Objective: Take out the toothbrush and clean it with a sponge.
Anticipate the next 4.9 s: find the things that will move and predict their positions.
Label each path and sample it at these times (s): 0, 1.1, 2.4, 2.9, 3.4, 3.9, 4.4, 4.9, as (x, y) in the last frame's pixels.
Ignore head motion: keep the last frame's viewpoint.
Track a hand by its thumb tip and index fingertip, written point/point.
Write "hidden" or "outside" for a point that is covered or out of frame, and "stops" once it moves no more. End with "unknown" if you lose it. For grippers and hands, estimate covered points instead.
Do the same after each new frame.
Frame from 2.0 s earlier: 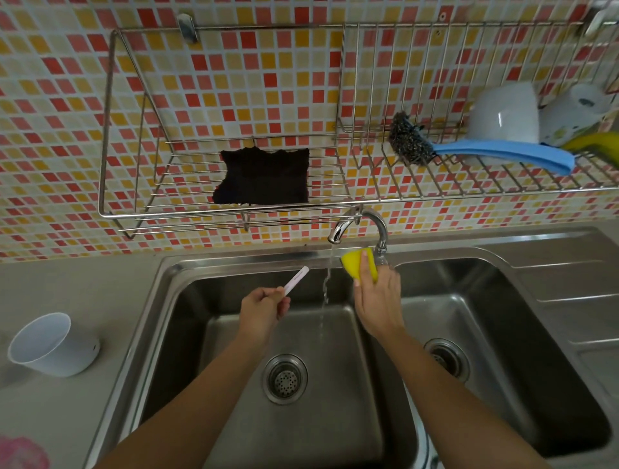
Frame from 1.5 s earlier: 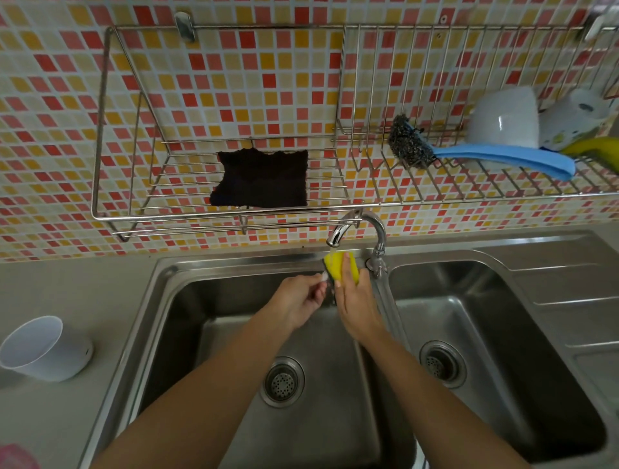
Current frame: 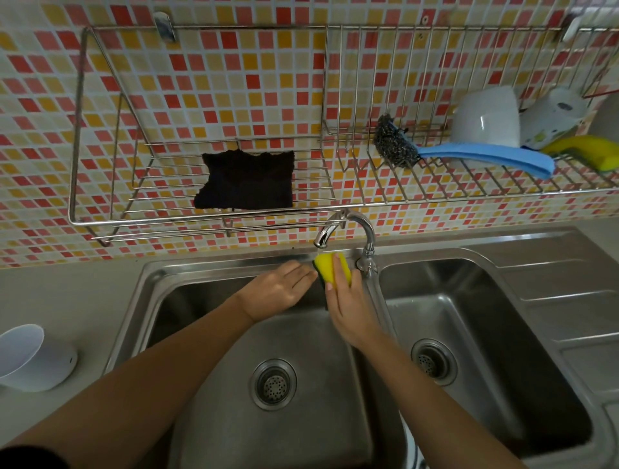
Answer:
small white toothbrush: hidden hidden hidden (310, 261) (315, 265) (313, 271) (279, 316) (212, 329)
yellow sponge: (331, 267) (333, 252) (344, 253) (335, 252) (345, 271) (359, 277) (311, 295) (277, 303)
left hand: (305, 277)/(316, 275) (314, 257)/(319, 263) (319, 252)/(324, 256) (318, 257)/(322, 262) (309, 266)/(311, 260) (309, 268)/(310, 258) (285, 303)/(277, 306) (215, 313)/(211, 321)
right hand: (330, 279)/(339, 250) (328, 257)/(332, 230) (342, 256)/(349, 228) (334, 256)/(338, 228) (329, 281)/(358, 247) (349, 292)/(370, 254) (304, 299)/(313, 302) (264, 302)/(276, 307)

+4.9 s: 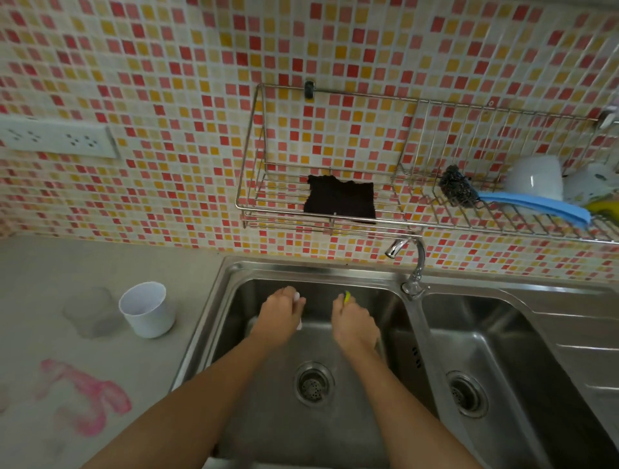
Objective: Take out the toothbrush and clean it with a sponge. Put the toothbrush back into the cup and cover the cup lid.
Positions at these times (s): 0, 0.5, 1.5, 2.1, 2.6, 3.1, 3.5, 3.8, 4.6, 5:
small white toothbrush: (297, 308) (271, 287) (151, 262) (142, 298) (143, 301) (148, 304) hidden hidden hidden hidden
yellow sponge: (347, 299) (307, 186) (276, 195) stops
white plastic cup: (147, 310) (147, 310) (147, 310) (150, 309) (157, 309) (157, 308) (188, 291) (175, 295) (137, 301) (147, 311)
clear plastic cup lid: (92, 312) (92, 312) (92, 312) (92, 312) (92, 312) (100, 314) (147, 322) (151, 321) (140, 333) (137, 338)
left hand: (302, 296)/(296, 303) (269, 267)/(270, 275) (137, 247)/(146, 253) (141, 284)/(143, 289) (142, 295)/(149, 294) (81, 333)/(88, 290) (136, 342)/(143, 304) (141, 342)/(148, 303) (133, 349)/(144, 314) (132, 351)/(143, 315)
right hand: (342, 293)/(346, 302) (297, 169)/(313, 146) (217, 234)/(214, 243) (114, 332)/(153, 293) (123, 333)/(159, 296) (126, 334)/(158, 297) (170, 319)/(188, 274) (175, 312)/(160, 269) (109, 318)/(133, 269) (124, 333)/(152, 289)

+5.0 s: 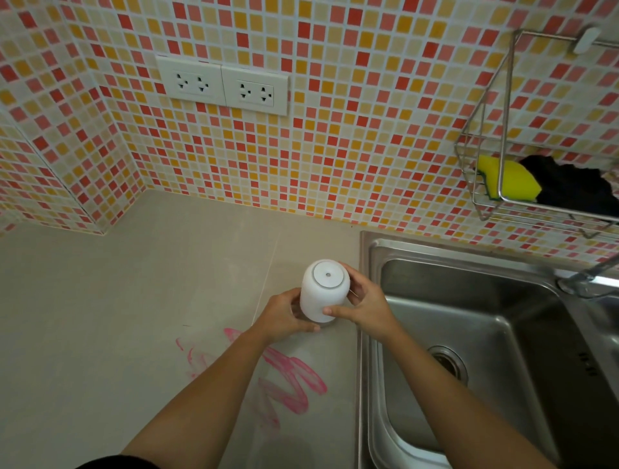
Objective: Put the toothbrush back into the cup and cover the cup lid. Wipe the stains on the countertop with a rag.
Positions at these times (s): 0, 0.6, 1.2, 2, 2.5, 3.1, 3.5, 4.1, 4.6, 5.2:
black rag: (571, 188) (571, 188) (571, 188) (582, 190) outside (305, 362) (288, 397) (249, 360) (283, 369) (284, 429)
left hand: (319, 332)/(313, 293) (299, 325)/(305, 286) (600, 182)/outside (584, 204)/(574, 199) outside (275, 371)/(288, 362) (303, 415)/(316, 386) (279, 357)/(278, 346) (307, 368)/(305, 353) (308, 442)/(313, 417)
right hand: (325, 317)/(335, 270) (326, 325)/(342, 271) outside outside outside (329, 380)/(314, 369) (343, 388)/(331, 360) (344, 383)/(351, 348) (351, 381)/(354, 348) (367, 370)/(362, 341)

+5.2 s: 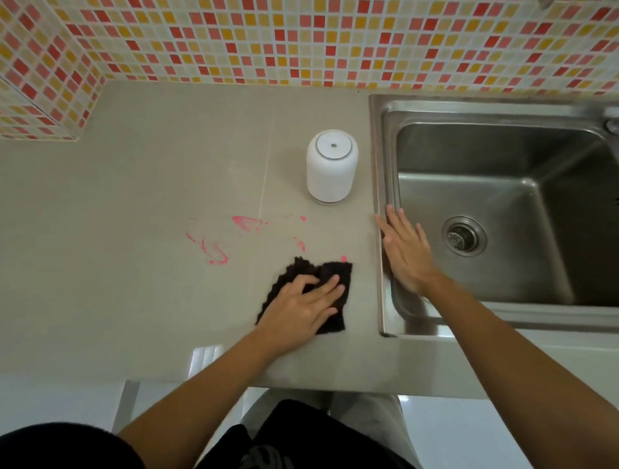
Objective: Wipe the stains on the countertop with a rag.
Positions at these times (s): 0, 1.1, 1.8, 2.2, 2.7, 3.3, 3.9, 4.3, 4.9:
white plastic cup: (332, 166) (332, 166) (332, 166) (332, 166) (335, 165) (342, 130) (332, 120) (333, 117) (344, 111)
black rag: (309, 295) (316, 277) (226, 317) (239, 340) (230, 295) (193, 305) (198, 229) (260, 214) (296, 205)
left hand: (333, 301)/(336, 283) (349, 290)/(346, 275) (252, 319)/(255, 298) (260, 349)/(264, 329) (247, 294)/(248, 279) (223, 301)/(217, 276) (215, 219)/(211, 210) (280, 209)/(273, 197) (317, 198)/(318, 187)
right hand: (387, 234)/(379, 210) (384, 239)/(382, 210) (382, 240)/(380, 212) (382, 241)/(383, 211) (305, 207)/(351, 158) (307, 170)/(349, 125) (299, 167)/(337, 113) (305, 165)/(343, 106) (319, 161)/(359, 101)

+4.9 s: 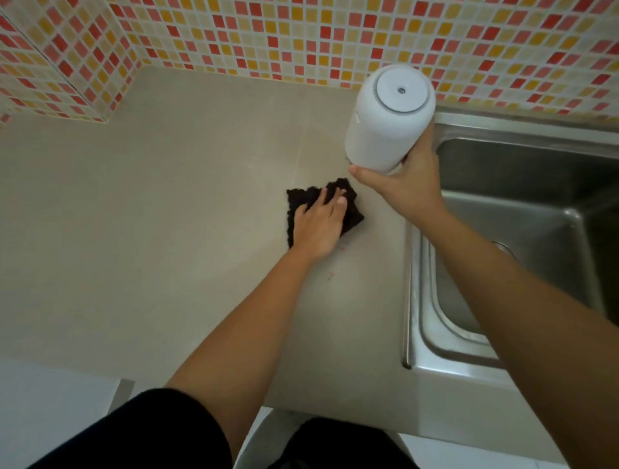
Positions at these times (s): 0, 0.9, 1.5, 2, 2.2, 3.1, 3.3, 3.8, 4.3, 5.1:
white plastic cup: (390, 118) (376, 158) (374, 148) (391, 127) (407, 122) (427, 96) (420, 100) (377, 135) stops
black rag: (323, 213) (303, 316) (208, 305) (167, 311) (181, 217) (339, 199) (348, 275) (321, 235) (293, 206) (358, 334)
left hand: (347, 208)/(348, 196) (328, 336)/(336, 303) (222, 315)/(239, 285) (188, 305)/(196, 275) (212, 210)/(209, 191) (364, 204)/(369, 185) (363, 297)/(375, 279) (343, 258)/(347, 243) (316, 212)/(314, 199) (382, 359)/(389, 329)
right hand: (356, 170)/(409, 109) (348, 201)/(394, 150) (346, 192)/(391, 140) (361, 172)/(411, 118) (373, 168)/(427, 112) (390, 147)/(432, 88) (387, 150)/(428, 95) (355, 175)/(390, 132) (414, 195)/(426, 161) (418, 206)/(422, 184)

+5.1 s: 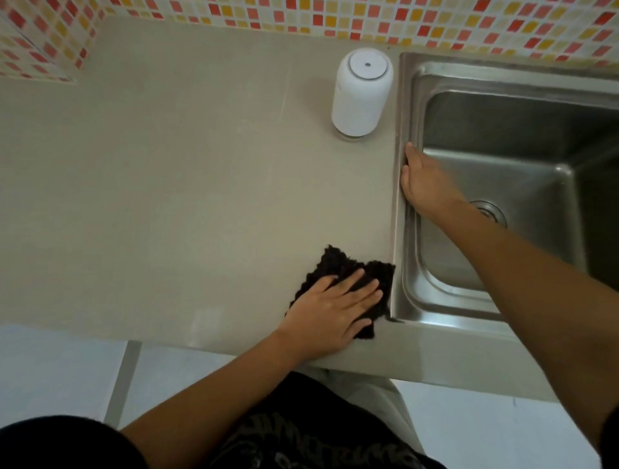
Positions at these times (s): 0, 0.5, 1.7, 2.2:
black rag: (344, 292) (394, 293) outside outside
left hand: (366, 314)/(374, 286) (403, 270)/(391, 276) outside outside
right hand: (405, 165)/(411, 142) (465, 182)/(461, 169) unknown

